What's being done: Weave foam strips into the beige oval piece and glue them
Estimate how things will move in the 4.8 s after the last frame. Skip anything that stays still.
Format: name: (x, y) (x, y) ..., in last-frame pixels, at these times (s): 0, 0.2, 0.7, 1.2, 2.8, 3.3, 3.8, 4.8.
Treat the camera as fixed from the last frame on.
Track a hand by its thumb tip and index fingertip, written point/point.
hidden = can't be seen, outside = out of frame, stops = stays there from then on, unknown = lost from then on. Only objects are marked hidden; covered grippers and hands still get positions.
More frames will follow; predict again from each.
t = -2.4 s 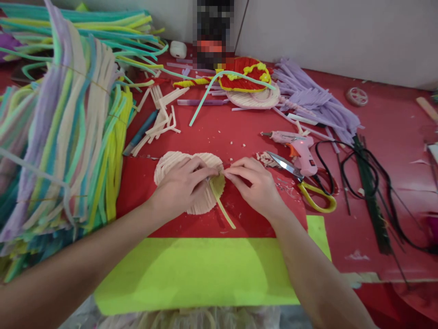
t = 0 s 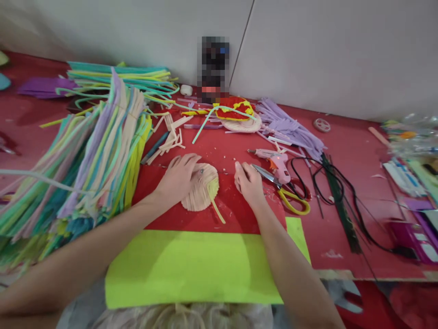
beige woven oval piece: (197, 186) (194, 185) (198, 171) (219, 175) (211, 185) (211, 185) (212, 185) (217, 182)
yellow-handled scissors: (282, 190) (282, 190) (282, 190) (282, 190) (282, 190) (282, 190) (280, 187) (252, 163)
left hand: (199, 171)/(202, 159) (199, 171)/(202, 163) (198, 158)/(194, 156) (210, 166)/(208, 161) unknown
right hand: (237, 165)/(242, 179) (235, 165)/(242, 178) (248, 162)/(243, 175) (248, 164)/(239, 173) (278, 170)/(285, 171) (277, 160)/(284, 157) (294, 199)/(294, 188) (239, 164)/(245, 169)

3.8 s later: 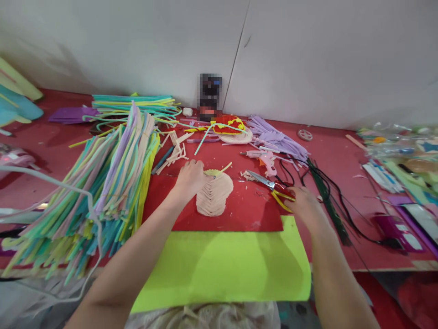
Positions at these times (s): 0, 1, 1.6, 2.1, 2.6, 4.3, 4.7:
beige woven oval piece: (214, 192) (218, 187) (219, 183) (202, 173) (208, 177) hidden (211, 180)
yellow-handled scissors: (274, 190) (246, 168) (254, 170) (261, 183) (258, 187) (254, 188) (255, 188)
left hand: (214, 176)/(204, 170) (220, 164)/(221, 162) (226, 166)/(224, 164) (209, 153)/(207, 151) (218, 160)/(216, 159) unknown
right hand: (286, 200)/(286, 190) (236, 170)/(241, 174) (242, 170)/(245, 175) (256, 186)/(254, 193) (254, 192)/(255, 198) (247, 191)/(255, 197) (248, 192)/(256, 197)

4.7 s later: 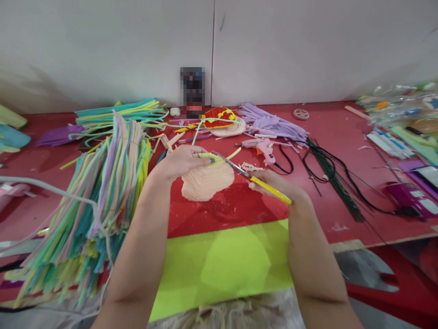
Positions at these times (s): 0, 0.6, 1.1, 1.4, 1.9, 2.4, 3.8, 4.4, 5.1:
beige woven oval piece: (207, 178) (208, 179) (207, 179) (208, 176) (215, 175) (220, 190) (215, 202) stops
yellow-handled scissors: (253, 179) (254, 180) (250, 175) (250, 168) (253, 169) stops
left hand: (215, 162)/(213, 160) (215, 162)/(212, 160) (214, 163)/(212, 160) (214, 159)/(212, 156) (218, 158)/(217, 151) (213, 166)/(212, 167) (188, 155)/(186, 154) unknown
right hand: (246, 185)/(256, 188) (245, 186)/(255, 188) (245, 185)/(257, 188) (245, 172)/(254, 174) (258, 165)/(257, 162) (229, 181)/(232, 180) (230, 174)/(227, 175) (230, 174)/(227, 176) (231, 172)/(237, 182)

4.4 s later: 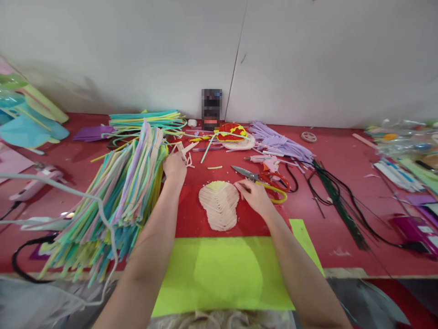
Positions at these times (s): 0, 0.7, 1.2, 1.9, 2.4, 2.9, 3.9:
tied bundle of pastel pipe cleaners: (142, 174) (142, 174) (142, 159) (217, 178) (224, 185) (229, 188) (225, 186)
bright yellow pipe cleaner: hidden hidden hidden hidden (191, 188) (97, 166) hidden
right hand: (238, 185)/(235, 187) (239, 183)/(243, 193) (241, 181)/(241, 187) (221, 171)/(211, 171) (231, 170)/(214, 175) (242, 170)/(218, 174) (227, 173)/(218, 173)

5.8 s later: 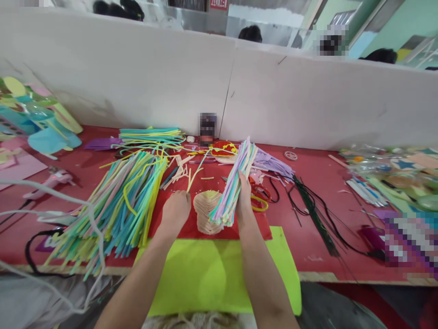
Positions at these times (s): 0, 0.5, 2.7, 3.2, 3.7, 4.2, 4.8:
pale yellow pipe cleaner: (188, 186) (179, 191) stops
pale yellow pipe cleaner: (193, 179) (199, 193) (193, 205) stops
pale yellow pipe cleaner: hidden hidden hidden hidden hidden (163, 149) (194, 163)
left hand: (187, 194)/(187, 201) (205, 195)/(201, 187) (172, 132)/(171, 132) (173, 132)/(173, 132) (178, 133)/(179, 136) (173, 121)/(174, 122) (201, 185)/(208, 182)

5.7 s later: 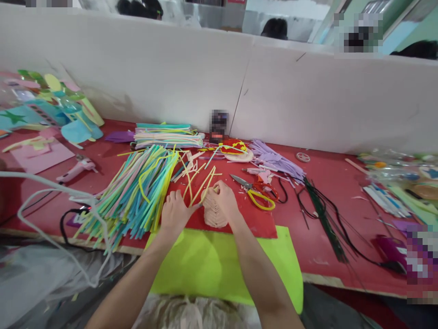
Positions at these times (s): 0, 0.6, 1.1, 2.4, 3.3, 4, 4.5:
pale yellow pipe cleaner: (185, 192) (188, 187) (183, 181) stops
pale yellow pipe cleaner: (201, 190) (193, 186) (177, 181) stops
pale yellow pipe cleaner: hidden hidden hidden (150, 184) (165, 198) (181, 201) (181, 201)
left hand: (196, 201)/(185, 191) (185, 201)/(185, 201) (150, 183)/(143, 177) (148, 184)/(147, 187) (155, 194)/(158, 191) (136, 176)/(142, 171) (139, 171)/(140, 173)
right hand: (212, 189)/(213, 189) (208, 193)/(209, 193) (207, 193)/(208, 194) (153, 183)/(150, 186) (162, 189)/(162, 200) (180, 193)/(181, 199) (180, 194)/(182, 199)

